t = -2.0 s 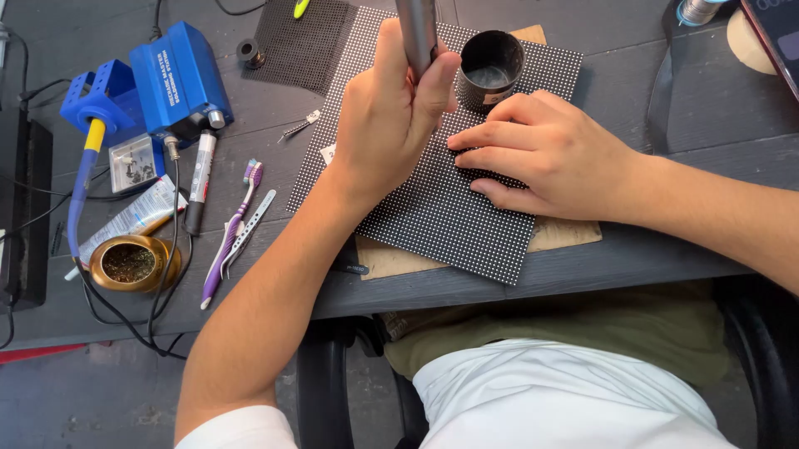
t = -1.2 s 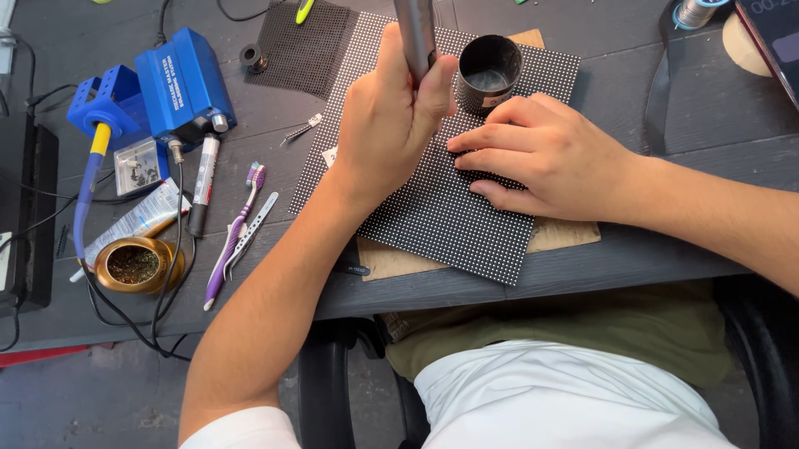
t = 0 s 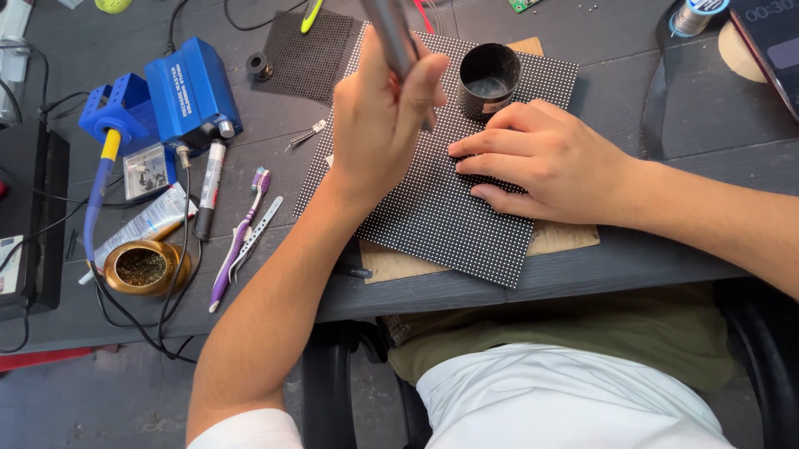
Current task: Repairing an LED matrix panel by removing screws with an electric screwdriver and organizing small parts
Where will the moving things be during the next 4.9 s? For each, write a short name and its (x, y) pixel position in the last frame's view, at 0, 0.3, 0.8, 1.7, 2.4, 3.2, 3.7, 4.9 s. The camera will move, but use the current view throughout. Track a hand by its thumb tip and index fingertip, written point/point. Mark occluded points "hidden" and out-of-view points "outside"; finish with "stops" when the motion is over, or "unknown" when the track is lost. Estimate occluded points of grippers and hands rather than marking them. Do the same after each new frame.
silver electric screwdriver: (395, 41) (385, 36) (375, 33) (446, 35) (444, 82) (448, 93) stops
small black screw cup: (488, 81) (488, 81) (488, 81) (510, 86) (510, 113) (511, 113) (513, 117) (510, 107)
left hand: (436, 62)/(426, 61) (425, 52)/(416, 53) (407, 48)/(411, 41) (469, 62)/(441, 90) (458, 96)/(457, 67) (491, 112)/(480, 109) (486, 125)/(485, 115) (459, 99)/(469, 106)
right hand: (471, 188)/(461, 169) (480, 177)/(491, 176) (517, 84)/(530, 67) (504, 113)/(515, 32) (507, 140)/(507, 71) (494, 146)/(503, 80) (483, 151)/(491, 78) (504, 150)/(516, 76)

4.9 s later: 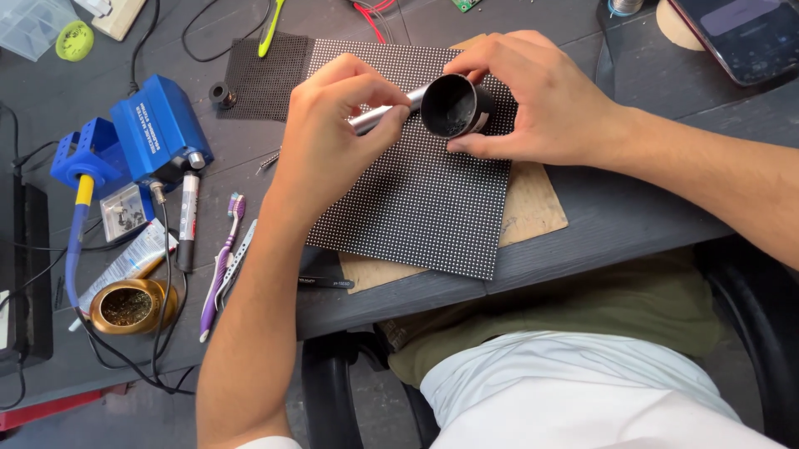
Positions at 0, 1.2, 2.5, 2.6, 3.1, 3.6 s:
small black screw cup: (454, 107) (469, 84) (480, 87) stops
left hand: (398, 108)/(408, 112) (411, 149)/(415, 156) (415, 139)/(419, 140) (419, 134)/(420, 135) (431, 119)/(428, 126) (427, 116)/(426, 119)
right hand: (452, 149)/(450, 78) (462, 124)/(467, 54) (492, 269)/(482, 196) (492, 289)/(478, 205) (497, 266)/(490, 192) (493, 239)/(490, 182)

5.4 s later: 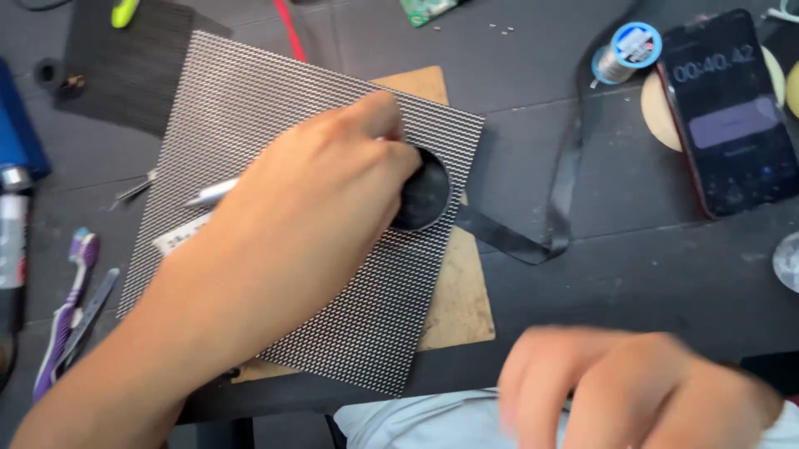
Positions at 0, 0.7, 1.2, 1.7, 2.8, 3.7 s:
small black screw cup: (419, 188) (499, 250) (463, 200) (459, 179) (431, 186) (440, 180)
left hand: (362, 189)/(370, 220) (419, 269)/(421, 290) (410, 214)/(402, 206) (412, 210)/(416, 211) (372, 207)/(378, 218) (359, 254)/(369, 239)
right hand: outside (475, 311)/(492, 197) (424, 258)/(448, 162) (433, 243)/(461, 141) (431, 245)/(434, 146) (431, 233)/(444, 136)

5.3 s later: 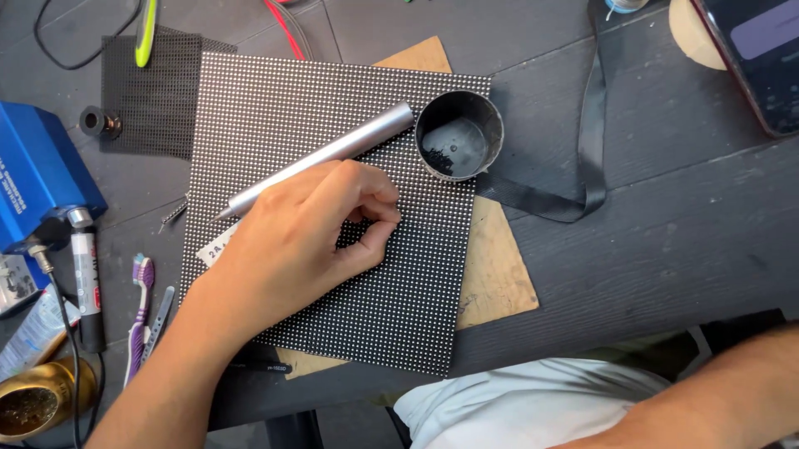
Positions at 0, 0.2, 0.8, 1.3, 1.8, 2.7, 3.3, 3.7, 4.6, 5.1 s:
small black screw cup: (458, 135) (458, 135) (458, 135) (458, 135) (476, 157) (480, 173) (463, 164) (465, 144) stops
left hand: (382, 222)/(382, 207) (380, 214)/(384, 215) (380, 219)/(393, 218) (360, 216)/(371, 203) (430, 209)/(432, 185) (470, 187)/(448, 188) (408, 190)/(432, 177) (418, 241)/(422, 237) (419, 237)/(434, 249) (411, 241)/(434, 248)

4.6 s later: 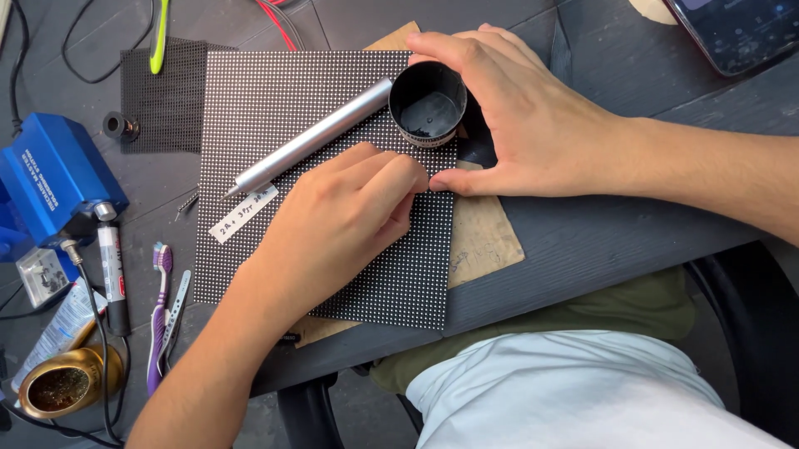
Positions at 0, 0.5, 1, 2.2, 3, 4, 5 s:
small black screw cup: (428, 104) (429, 104) (429, 104) (428, 103) (428, 104) (438, 118) (441, 87)
left hand: (388, 192)/(400, 198) (384, 198)/(401, 198) (386, 189)/(410, 196) (369, 199)/(397, 202) (371, 198)/(396, 192) (425, 123)/(403, 126) (437, 68)/(436, 73)
right hand: (436, 188)/(414, 44) (440, 186)/(413, 50) (441, 187)/(415, 51) (435, 189)/(410, 51) (435, 190)/(409, 52) (423, 145)/(411, 58) (434, 139)/(433, 42)

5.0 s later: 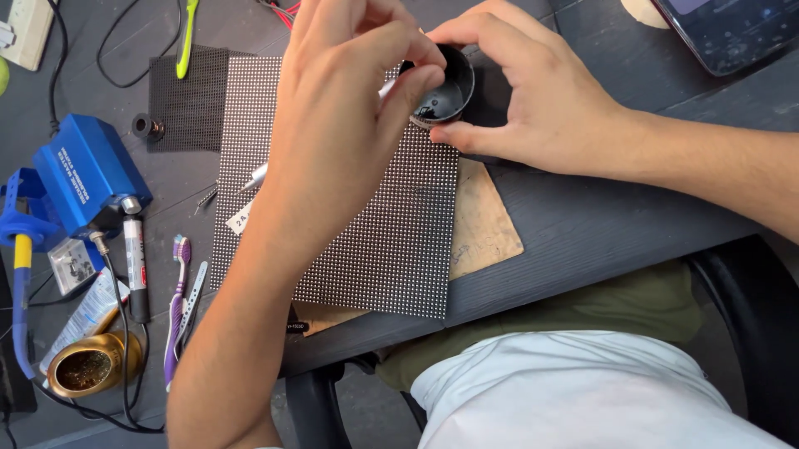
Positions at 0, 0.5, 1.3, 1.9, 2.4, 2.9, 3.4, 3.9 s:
silver electric screwdriver: (262, 173) (262, 173) (262, 173) (262, 173) (262, 173) (262, 173) (332, 123) (307, 132)
left hand: (432, 66)/(431, 70) (402, 85)/(417, 78) (412, 170)/(423, 158) (425, 180)/(438, 173) (425, 184)/(436, 189) (431, 193)/(439, 191) (344, 135)/(324, 127) (301, 160)/(296, 136)
right hand: (433, 134)/(431, 44) (437, 134)/(427, 49) (487, 138)/(487, 94) (448, 327)/(442, 244) (447, 320)/(444, 238) (448, 315)/(443, 236) (448, 320)/(440, 242) (446, 320)/(434, 246)

